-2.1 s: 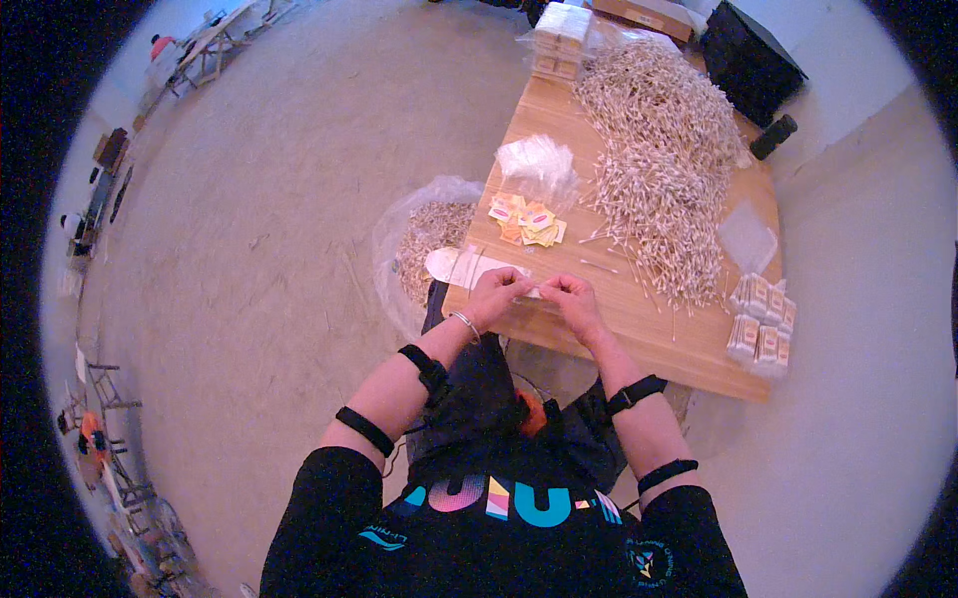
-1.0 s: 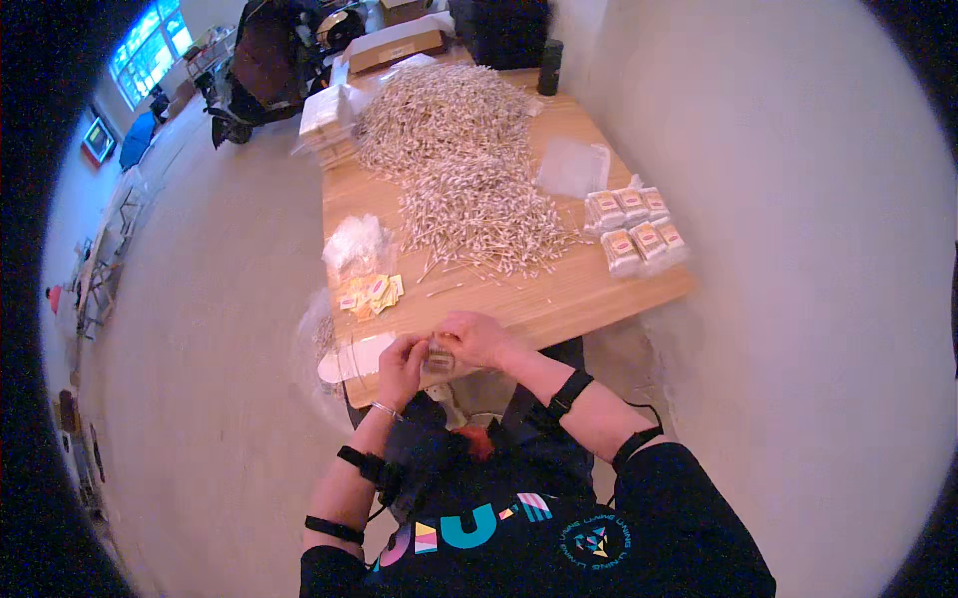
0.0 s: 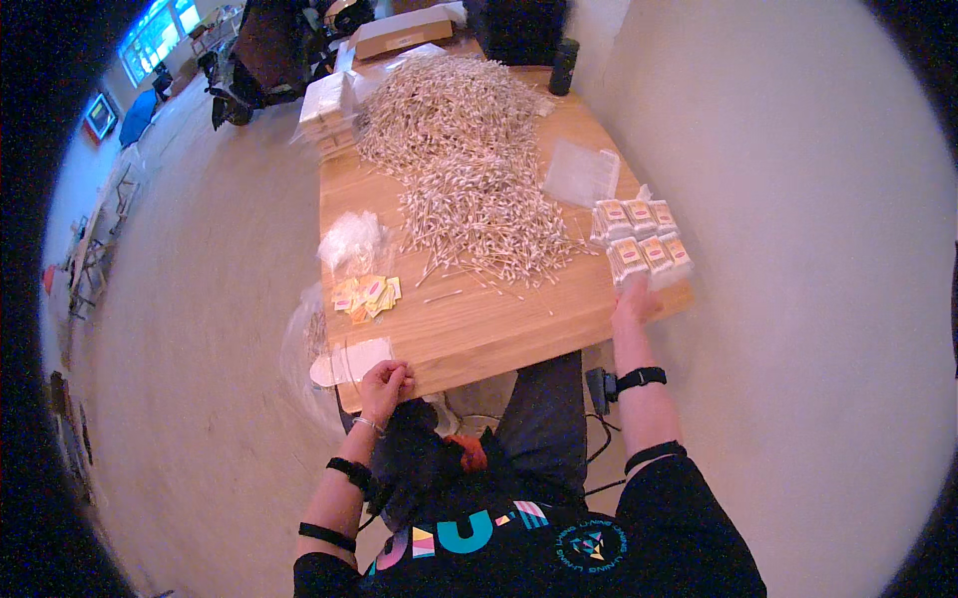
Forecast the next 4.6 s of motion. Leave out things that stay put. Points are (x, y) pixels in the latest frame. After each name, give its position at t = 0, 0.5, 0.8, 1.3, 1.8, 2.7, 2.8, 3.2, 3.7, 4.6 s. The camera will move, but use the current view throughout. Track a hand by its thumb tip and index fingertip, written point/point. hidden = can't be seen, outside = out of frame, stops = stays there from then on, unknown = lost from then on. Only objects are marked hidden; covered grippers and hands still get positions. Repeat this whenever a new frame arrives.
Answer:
small clear plastic bag: hidden hidden (362, 258) (368, 259) (300, 330) (292, 367) (293, 366) (289, 369) (282, 374) (288, 380)
left hand: (398, 371)/(400, 369) (406, 369)/(408, 368) (413, 373)/(415, 371) (414, 372)/(416, 369) (331, 333)/(342, 333) (310, 368)/(308, 366) (313, 367)/(313, 364) (303, 368)/(300, 368) (307, 372)/(298, 372) (308, 383)/(306, 377)
right hand: (631, 278)/(628, 282) (475, 275)/(480, 268) (384, 271)/(391, 246) (392, 256)/(399, 240) (345, 327)/(346, 320) (311, 351)/(318, 355) (313, 356)/(320, 359) (316, 362)/(323, 355) (314, 369)/(312, 366) (314, 364)/(314, 362)

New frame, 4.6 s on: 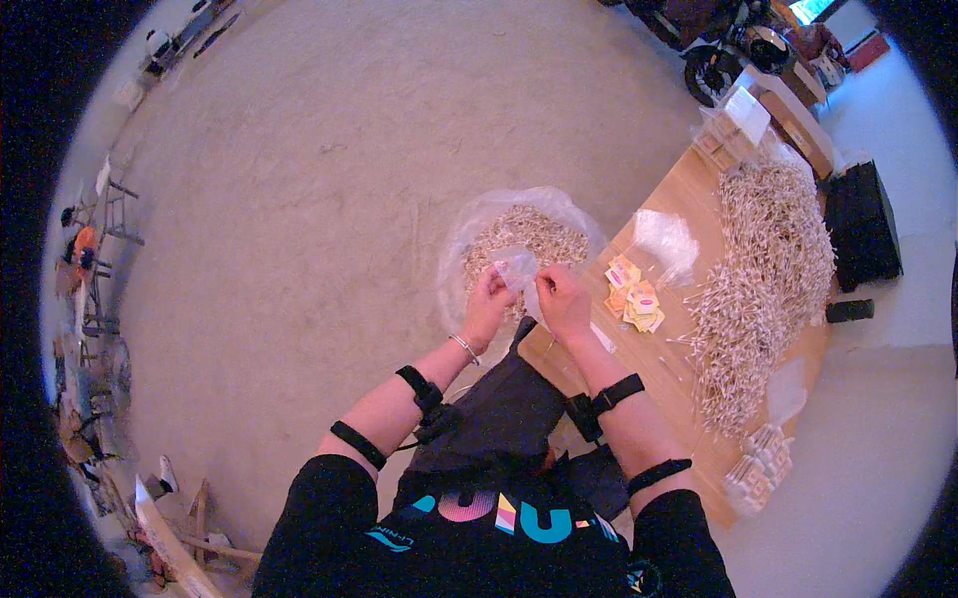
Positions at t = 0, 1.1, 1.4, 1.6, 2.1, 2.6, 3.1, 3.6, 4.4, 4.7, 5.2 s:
small clear plastic bag: (516, 272) (513, 282) (517, 283) (517, 281) (517, 288) (534, 294) stops
left hand: (510, 279)/(509, 269) (526, 301)/(517, 283) (530, 305)/(522, 294) (524, 303)/(517, 298) (528, 315)/(513, 307) (561, 337)/(578, 304) (631, 368)/(660, 356) (635, 368)/(656, 357) (635, 373)/(639, 368) (638, 374)/(640, 368) (626, 400)/(638, 387)
right hand: (538, 280)/(540, 278) (546, 286)/(549, 284) (546, 286)/(549, 289) (546, 286)/(549, 289) (545, 285)/(549, 289) (648, 347)/(674, 338) (672, 383)/(692, 370) (718, 386)/(736, 388) (691, 384)/(711, 373) (653, 379)/(668, 365) (674, 375)/(682, 366)

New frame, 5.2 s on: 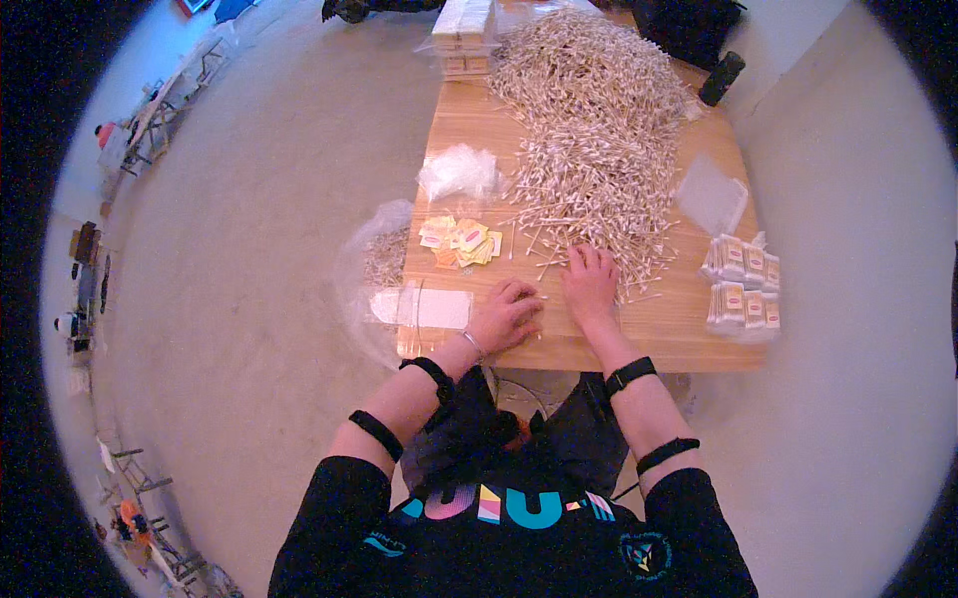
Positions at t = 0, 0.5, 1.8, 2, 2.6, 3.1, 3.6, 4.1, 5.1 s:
left hand: (536, 327)/(537, 307) (526, 309)/(520, 286) (520, 304)/(524, 295) (520, 305)/(524, 296) (525, 302)/(518, 275) (519, 299)/(519, 284) (526, 314)/(529, 297) (529, 312)/(522, 288) (527, 315)/(523, 308)
right hand: (571, 270)/(572, 257) (543, 299)/(541, 290) (546, 269)/(544, 261) (537, 271)/(535, 265) (537, 281)/(538, 256) (554, 292)/(555, 279) (569, 275)/(571, 270) (582, 297)/(580, 279) (567, 305)/(568, 301)

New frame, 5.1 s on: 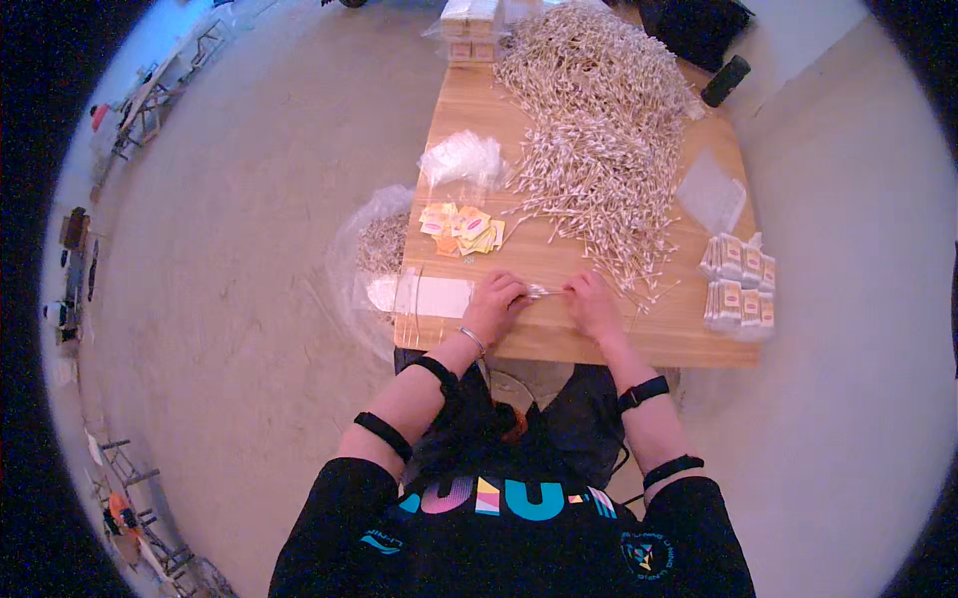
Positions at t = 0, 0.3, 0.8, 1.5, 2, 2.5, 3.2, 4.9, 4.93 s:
small bunch of cotton swabs: (531, 292) (531, 293) (512, 285) (518, 282) (520, 280) (538, 278) (532, 289) (523, 289) (521, 289)
left hand: (528, 301)/(524, 294) (528, 304)/(526, 296) (504, 271)/(503, 253) (495, 275)/(488, 258) (489, 280)/(483, 279) (531, 282)/(532, 264) (545, 333)/(548, 284) (498, 269)/(500, 249) (497, 268)/(499, 248)
right hand: (567, 292)/(568, 288) (592, 283)/(592, 276) (517, 306)/(527, 270) (517, 304)/(544, 254) (526, 299)/(545, 260) (546, 297)/(564, 255) (556, 290)/(567, 256) (536, 279)/(547, 253) (536, 279)/(544, 254)

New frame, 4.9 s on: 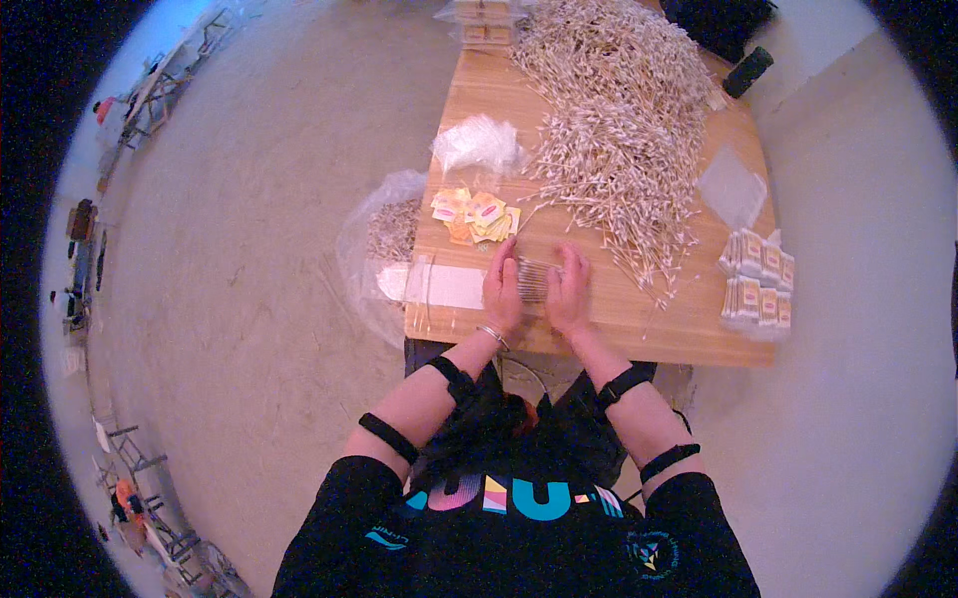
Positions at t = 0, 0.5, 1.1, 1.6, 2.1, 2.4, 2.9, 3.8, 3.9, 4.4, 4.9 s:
right hand: (549, 271)/(558, 245) (542, 276)/(548, 247) (554, 272)/(548, 260) (559, 277)/(548, 257) (555, 286)/(544, 264) (555, 289)/(542, 267) (560, 263)/(559, 256) (585, 257)/(575, 243) (578, 260)/(569, 247) (585, 258)/(584, 243) (538, 297)/(552, 261)

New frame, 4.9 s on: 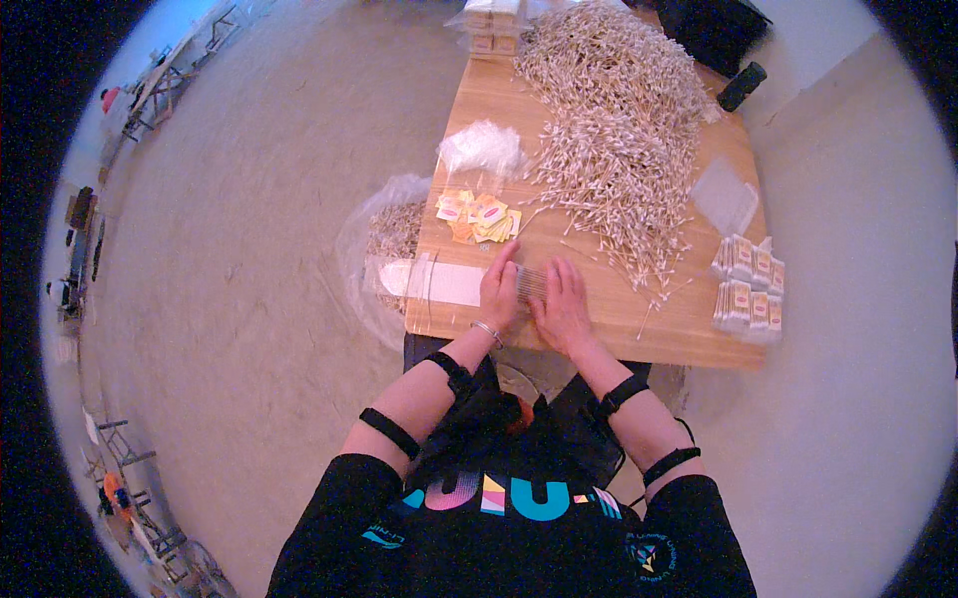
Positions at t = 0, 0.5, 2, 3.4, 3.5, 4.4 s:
right hand: (538, 299)/(552, 264) (540, 273)/(562, 241) (535, 299)/(560, 256) (519, 316)/(541, 266) stops

